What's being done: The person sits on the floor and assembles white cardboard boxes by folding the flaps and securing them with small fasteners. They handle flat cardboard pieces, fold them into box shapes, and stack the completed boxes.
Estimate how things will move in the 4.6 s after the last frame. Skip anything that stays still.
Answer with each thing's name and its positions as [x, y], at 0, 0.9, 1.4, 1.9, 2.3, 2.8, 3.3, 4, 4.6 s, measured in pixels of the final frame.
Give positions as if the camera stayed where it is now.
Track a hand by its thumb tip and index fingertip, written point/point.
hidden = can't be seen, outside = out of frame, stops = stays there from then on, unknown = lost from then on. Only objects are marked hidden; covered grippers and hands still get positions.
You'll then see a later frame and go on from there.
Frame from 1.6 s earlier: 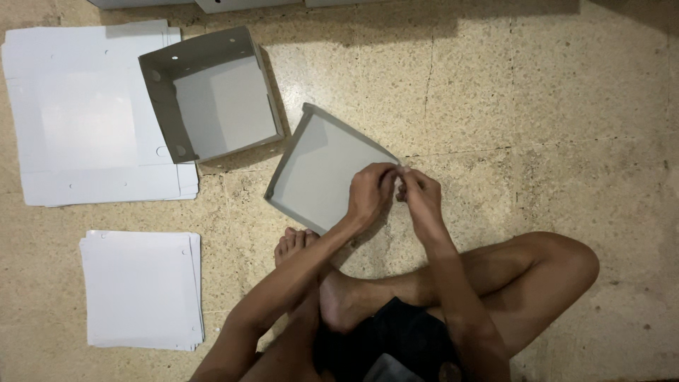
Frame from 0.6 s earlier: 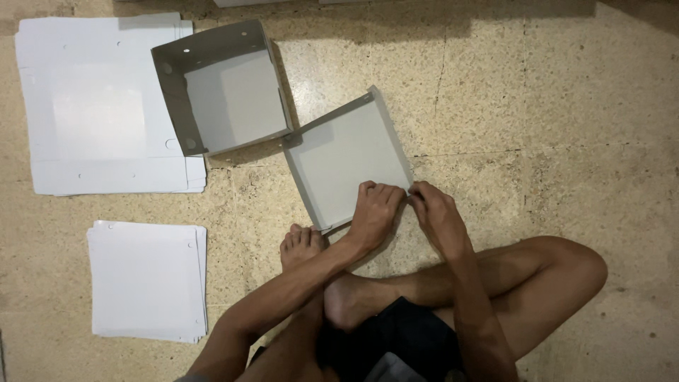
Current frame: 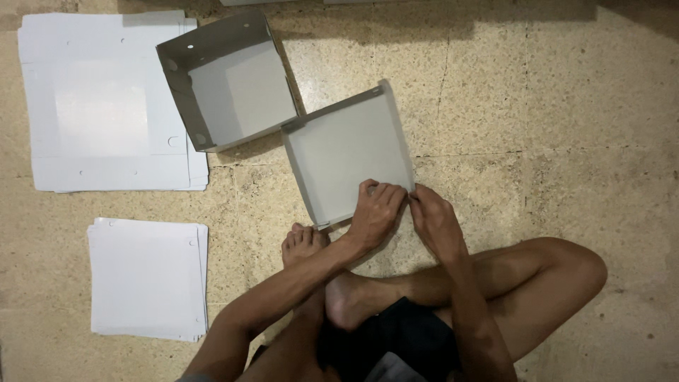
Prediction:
shallow white cardboard lid: [348, 157] [350, 163] [350, 166] [353, 169] [352, 174] [350, 176] [345, 177] [374, 173] [382, 149]
left hand: [400, 197]/[406, 192] [402, 208]/[400, 208] [396, 211]/[396, 209] [394, 219]/[390, 210] [389, 119]/[390, 121] [388, 118]/[388, 123] [390, 124]/[394, 125] [429, 212]/[424, 196] [406, 211]/[412, 209]
right hand: [412, 200]/[409, 199] [413, 215]/[411, 186] [428, 159]/[432, 150] [403, 124]/[403, 118] [409, 129]/[407, 128] [412, 130]/[412, 132] [392, 134]/[392, 131] [440, 191]/[444, 195] [418, 206]/[422, 201]

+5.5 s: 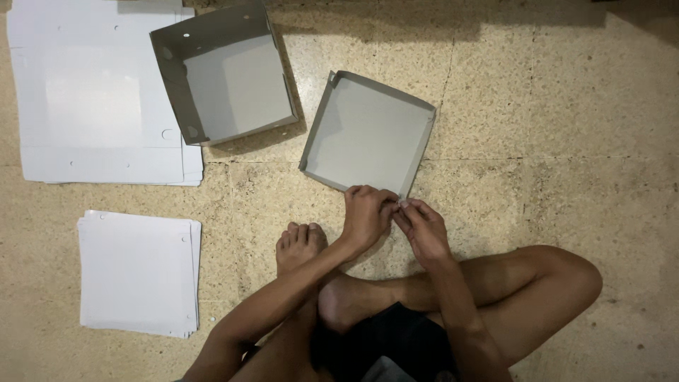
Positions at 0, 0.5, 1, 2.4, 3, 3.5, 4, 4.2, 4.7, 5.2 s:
shallow white cardboard lid: [367, 138] [366, 138] [355, 139] [352, 142] [350, 141] [351, 139] [355, 141] [355, 142] [362, 145] [359, 171]
left hand: [396, 206]/[398, 201] [392, 204]/[396, 198] [384, 202]/[390, 194] [384, 199]/[390, 192] [384, 195]/[382, 197] [361, 187]/[366, 179] [291, 176]/[290, 180] [294, 175]/[290, 178] [302, 179]/[298, 182] [314, 130]/[305, 119]
right hand: [403, 203]/[400, 202] [401, 202]/[395, 202] [395, 194]/[390, 197] [393, 198]/[390, 200] [392, 197]/[390, 200] [383, 195]/[386, 201] [383, 197]/[386, 206] [385, 197]/[387, 207] [390, 203]/[388, 217] [399, 217]/[404, 232]

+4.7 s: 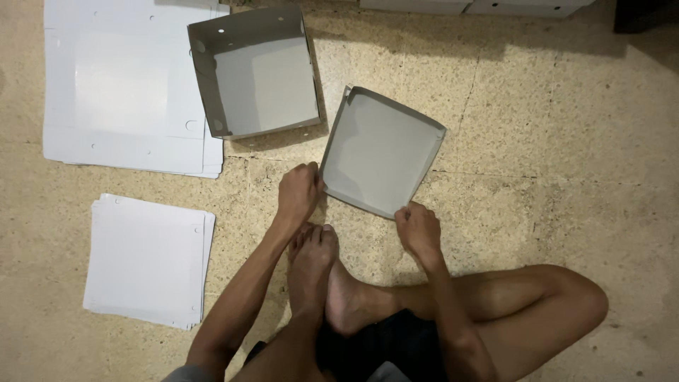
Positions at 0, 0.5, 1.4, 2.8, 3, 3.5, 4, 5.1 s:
shallow white cardboard lid: [382, 153] [378, 177] [383, 181] [308, 134] [302, 130] [324, 59] [326, 99] [333, 136]
deep cardboard box base: [256, 74] [256, 74] [256, 74] [256, 74] [256, 74] [266, 75] [300, 148] [334, 155]
left hand: [320, 180]/[316, 184] [339, 133]/[329, 123] [342, 127]/[346, 125] [302, 68]/[309, 53] [303, 84]/[309, 74] [311, 140]/[310, 132] [232, 123]/[238, 117] [287, 166]/[276, 150]
right hand: [405, 211]/[402, 225] [413, 226]/[417, 241] [413, 230]/[419, 243] [346, 129]/[322, 145] [334, 125]/[316, 133] [377, 71]/[366, 99] [371, 92]/[369, 123] [379, 160]/[394, 155]

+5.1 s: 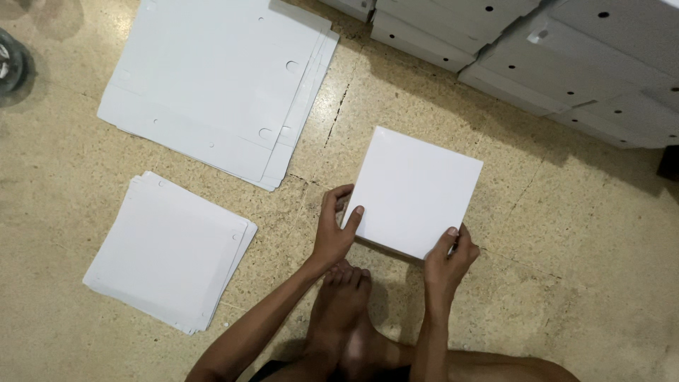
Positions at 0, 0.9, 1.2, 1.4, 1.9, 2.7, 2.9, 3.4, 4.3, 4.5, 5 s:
shallow white cardboard lid: [413, 193] [419, 188] [420, 191] [419, 191] [419, 190] [415, 192] [403, 193] [407, 196] [376, 213] [367, 192] [297, 122]
deep cardboard box base: [406, 210] [412, 206] [413, 208] [412, 208] [413, 207] [409, 206] [400, 207] [403, 210] [374, 222] [366, 202] [334, 89]
left hand: [361, 208]/[352, 187] [383, 214]/[361, 176] [390, 216]/[360, 177] [390, 216]/[358, 178] [393, 218]/[364, 184] [414, 150]/[392, 113] [400, 155]/[382, 115] [392, 188]/[364, 144] [335, 206]/[321, 181] [320, 219]/[293, 200] [296, 179]/[299, 179]
right hand: [452, 231]/[459, 226] [459, 235]/[470, 219] [448, 244]/[444, 237] [443, 248]/[430, 259] [445, 253]/[435, 254] [482, 162]/[484, 158] [471, 163]/[463, 163] [451, 214]/[462, 199] [429, 223]/[440, 212] [422, 208]/[434, 203] [388, 173]/[404, 157]

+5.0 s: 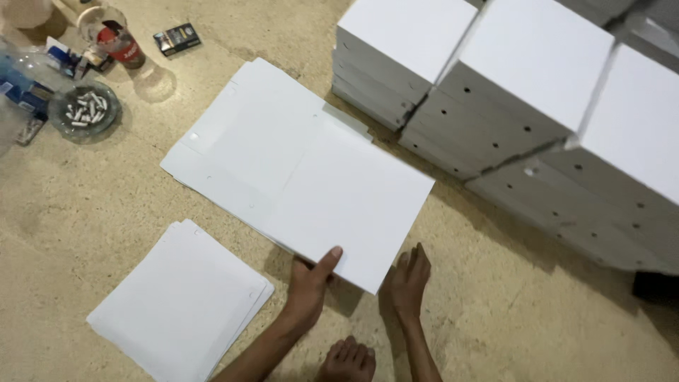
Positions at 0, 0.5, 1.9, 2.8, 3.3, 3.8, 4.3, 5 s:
shallow white cardboard lid: [348, 204] [379, 23] outside stops
deep cardboard box base: [381, 185] [373, 52] [407, 41] stops
large die-cut cardboard box sheet: [255, 146] [255, 146] [255, 146] [263, 153] [262, 157] [390, 214] [410, 297] [431, 327]
left hand: [340, 250]/[338, 250] [365, 78]/[349, 74] [380, 11]/[342, 43] [363, 139]/[358, 124] [336, 148]/[335, 115] [393, 204]/[405, 190] [390, 219]/[384, 209] [470, 280]/[478, 268]
right hand: [407, 256]/[419, 244] [383, 249]/[406, 237] [389, 243]/[409, 231] [386, 247]/[406, 231] [387, 251]/[407, 237] [467, 349]/[488, 344] [543, 355]/[550, 340] [522, 365]/[499, 360]

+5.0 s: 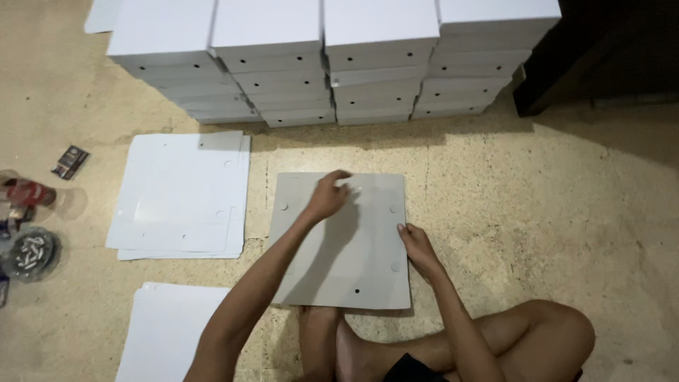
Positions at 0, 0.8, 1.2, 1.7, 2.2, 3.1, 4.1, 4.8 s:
large die-cut cardboard box sheet: [338, 240] [299, 234] [291, 241] [277, 238] [273, 240] [261, 238] [268, 230] [264, 213]
left hand: [345, 185]/[349, 171] [339, 163]/[349, 168] [332, 195]/[331, 183] [332, 202]/[332, 199] [327, 200]/[329, 200] [328, 216]/[323, 188] [326, 272]/[322, 278] [314, 249]/[318, 247]
right hand: [397, 223]/[389, 231] [364, 222]/[355, 228] [358, 215]/[355, 216] [345, 203]/[343, 209] [335, 203]/[337, 208] [329, 193]/[326, 190] [333, 238]/[333, 239] [314, 251]/[313, 252]

